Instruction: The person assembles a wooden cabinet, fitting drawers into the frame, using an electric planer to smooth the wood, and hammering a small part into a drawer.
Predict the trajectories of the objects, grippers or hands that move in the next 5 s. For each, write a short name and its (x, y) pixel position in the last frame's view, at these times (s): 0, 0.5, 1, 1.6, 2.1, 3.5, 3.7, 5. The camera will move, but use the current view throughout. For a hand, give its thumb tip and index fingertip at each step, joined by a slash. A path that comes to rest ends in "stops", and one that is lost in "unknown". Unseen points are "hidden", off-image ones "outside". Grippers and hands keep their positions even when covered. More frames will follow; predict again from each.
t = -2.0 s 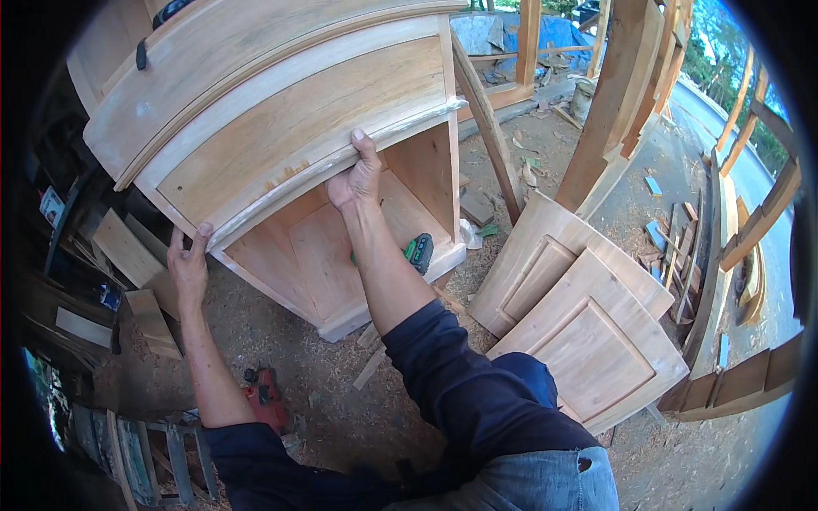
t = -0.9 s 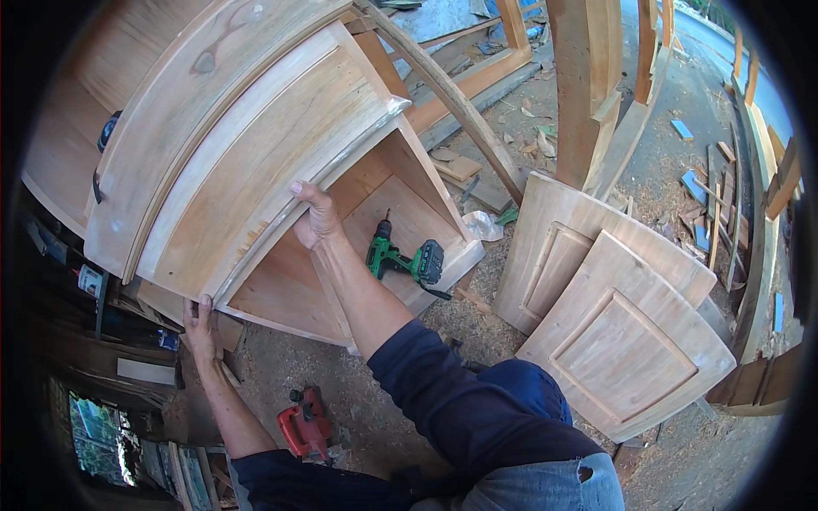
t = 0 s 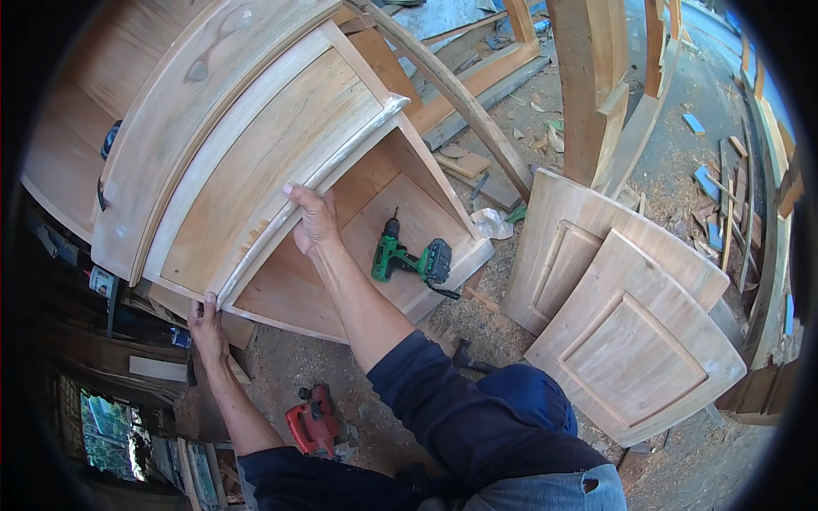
wooden drawer: (266, 170) (266, 170) (266, 170) (266, 170) (270, 169) (216, 224) (216, 224) (218, 231)
left hand: (208, 294)/(206, 282) (197, 289)/(201, 283) (198, 287)/(199, 280) (200, 288)/(203, 281) (233, 328)/(254, 321) (226, 264)/(251, 241) (226, 265)/(249, 241) (234, 297)/(231, 232)
right hand: (289, 188)/(298, 166) (283, 195)/(296, 173) (282, 195)/(295, 173) (312, 180)/(317, 158) (363, 171)/(322, 147) (388, 96)/(403, 75) (394, 93)/(410, 70) (242, 189)/(211, 155)

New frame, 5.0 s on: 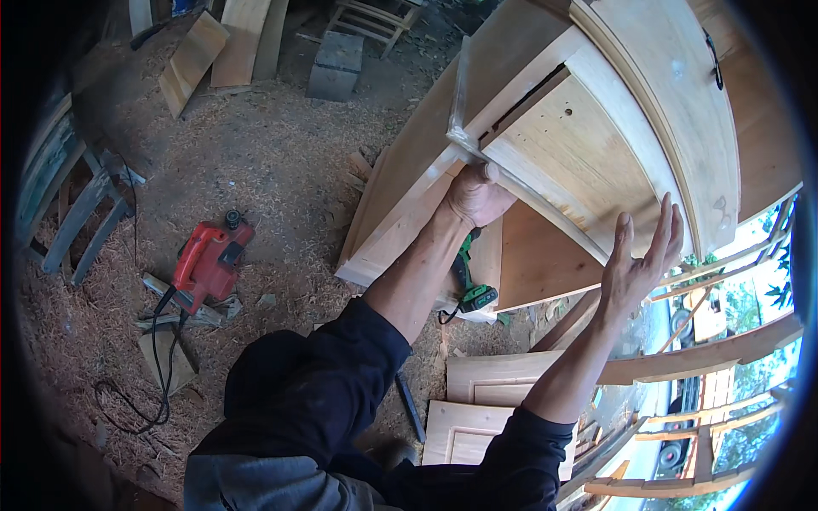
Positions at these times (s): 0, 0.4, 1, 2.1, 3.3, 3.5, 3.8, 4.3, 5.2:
wooden drawer: (582, 160) (583, 178) (627, 226) (595, 179) (578, 178) (576, 167) (576, 167) (576, 167) (567, 173)
left hand: (487, 174)/(530, 127) (480, 180)/(518, 135) (469, 128)/(493, 108) (453, 142)/(487, 116) (502, 129)/(490, 107) (486, 120)/(478, 103) (487, 121)/(480, 105) (488, 122)/(481, 104) (515, 191)/(540, 146)
right hand: (630, 215)/(669, 199) (654, 218)/(670, 205) (707, 313)/(717, 290) (594, 274)/(653, 248) (644, 266)/(674, 262) (643, 278)/(666, 277) (634, 271)/(655, 271) (636, 276)/(658, 279) (662, 282)/(689, 275)

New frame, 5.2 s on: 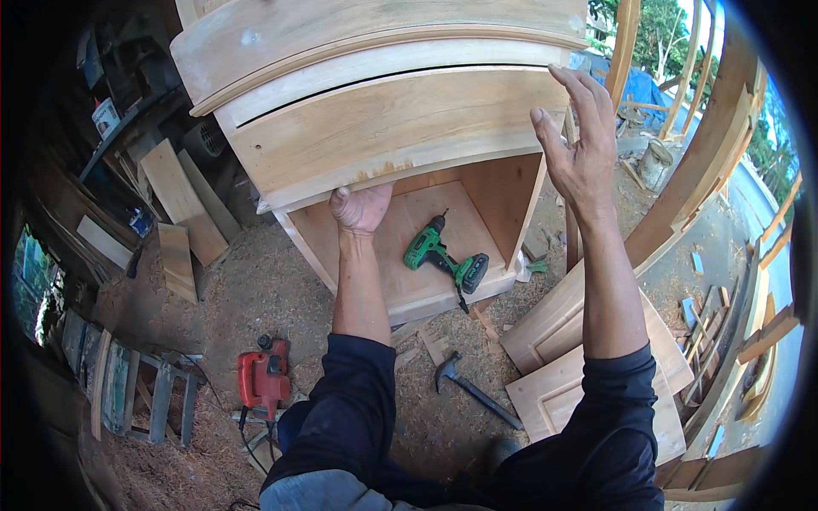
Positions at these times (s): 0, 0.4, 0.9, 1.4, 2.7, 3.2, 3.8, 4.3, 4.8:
wooden drawer: (396, 128) (403, 117) (437, 192) (445, 196) (438, 272) (439, 272) (390, 352) (367, 355) (361, 357)
claw hammer: (473, 390) (473, 390) (473, 390) (473, 390) (473, 390) (473, 390) (473, 390) (457, 376) (563, 345)
left hand: (342, 190)/(353, 137) (377, 197)/(379, 162) (277, 216)/(323, 205) (284, 182)/(330, 172) (290, 250)/(328, 229) (304, 288)/(331, 258) (307, 258)/(315, 261) (308, 299)/(315, 308) (340, 300)/(332, 325)
right hand: (536, 112)/(550, 71) (423, 97)/(459, 65) (560, 285)/(641, 208) (582, 299)/(658, 216) (560, 398)/(574, 382) (531, 382)/(535, 376) (394, 429)/(401, 422) (477, 393)/(481, 382) (572, 359)/(567, 355)

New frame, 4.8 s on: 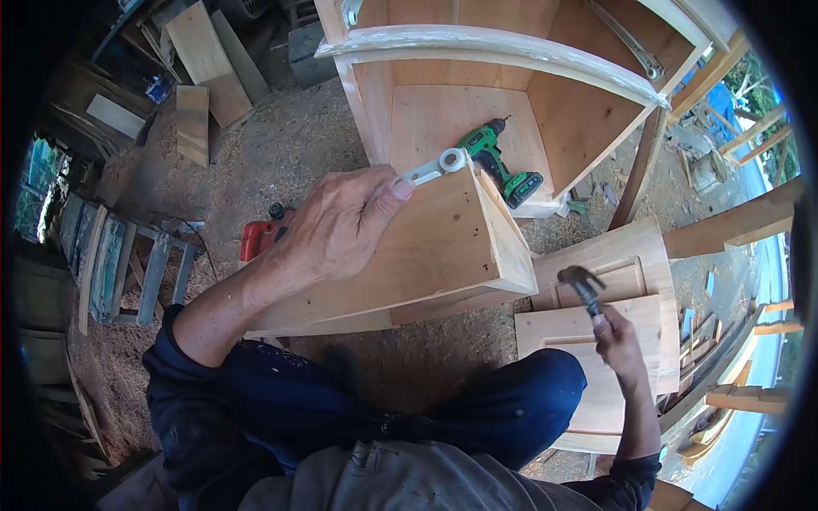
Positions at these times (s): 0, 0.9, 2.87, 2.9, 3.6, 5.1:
wooden drawer: (409, 255) (371, 259) (362, 253) (360, 249) (357, 261) (377, 234)
claw hammer: (589, 298) (514, 179) (537, 191) (539, 197) (531, 263) (494, 338)
left hand: (407, 181)/(378, 208) (351, 189)/(337, 208) (303, 156)/(317, 172) (303, 156)/(318, 172) (292, 140)/(322, 158) (254, 209)/(265, 220)
right hand: (595, 316)/(589, 310) (567, 220)/(548, 141) (516, 158)/(514, 173) (512, 159)/(508, 168) (524, 145)/(511, 149) (402, 314)/(406, 297)

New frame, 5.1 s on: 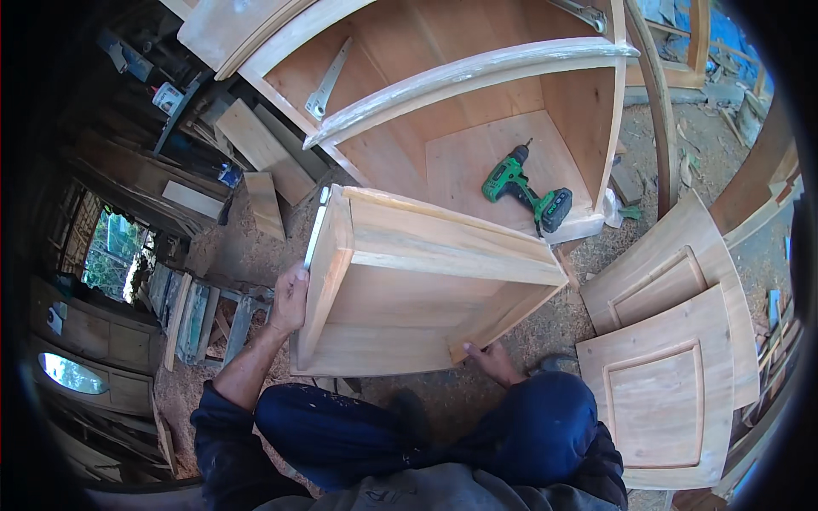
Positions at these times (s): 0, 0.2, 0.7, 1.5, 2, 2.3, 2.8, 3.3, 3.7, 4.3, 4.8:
wooden drawer: (422, 281) (436, 282) (478, 203) (487, 201) (473, 185) (469, 186) (483, 188) (469, 205) (458, 196) (455, 104) (522, 79)
left hand: (300, 269)/(314, 278) (289, 267)/(306, 279) (343, 223)/(360, 217) (336, 185)/(379, 186) (330, 171)/(371, 167) (320, 161)/(364, 158) (333, 175)/(370, 174) (337, 190)/(363, 187) (317, 172)/(344, 169) (315, 109)/(350, 97) (215, 267)/(229, 179)
right hand: (464, 356)/(471, 339) (496, 349)/(500, 336) (667, 247)/(669, 226) (686, 219)/(684, 204) (719, 193)/(714, 175) (730, 177)/(721, 163) (713, 178)/(709, 153) (708, 192)/(707, 98) (718, 147)/(687, 41) (718, 36)/outside outside

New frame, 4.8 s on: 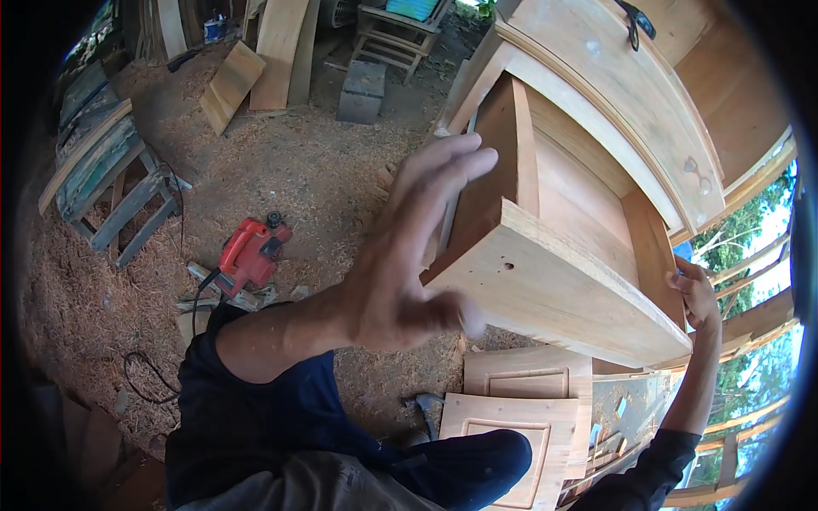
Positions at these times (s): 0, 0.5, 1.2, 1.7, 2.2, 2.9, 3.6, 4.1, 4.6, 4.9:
wooden drawer: (569, 224) (582, 230) (574, 169) (573, 168) (573, 168) (573, 168) (567, 185) (563, 188) (560, 199) (563, 188)
left hand: (481, 263)/(466, 138) (523, 236)/(493, 92) (492, 111)/(462, 72) (482, 105)/(471, 79) (455, 99)/(452, 73) (468, 131)/(459, 88) (431, 113)/(430, 73) (467, 49)/(481, 48) (450, 58)/(450, 52) (453, 64)/(461, 51)
right hand: (678, 274)/(668, 255) (689, 315)/(708, 301) (631, 238)/(633, 241) (632, 250)/(628, 247) (626, 251)/(622, 245) (613, 251)/(616, 210) (623, 278)/(615, 281) (651, 267)/(639, 263) (657, 284)/(635, 277) (665, 283)/(653, 273)

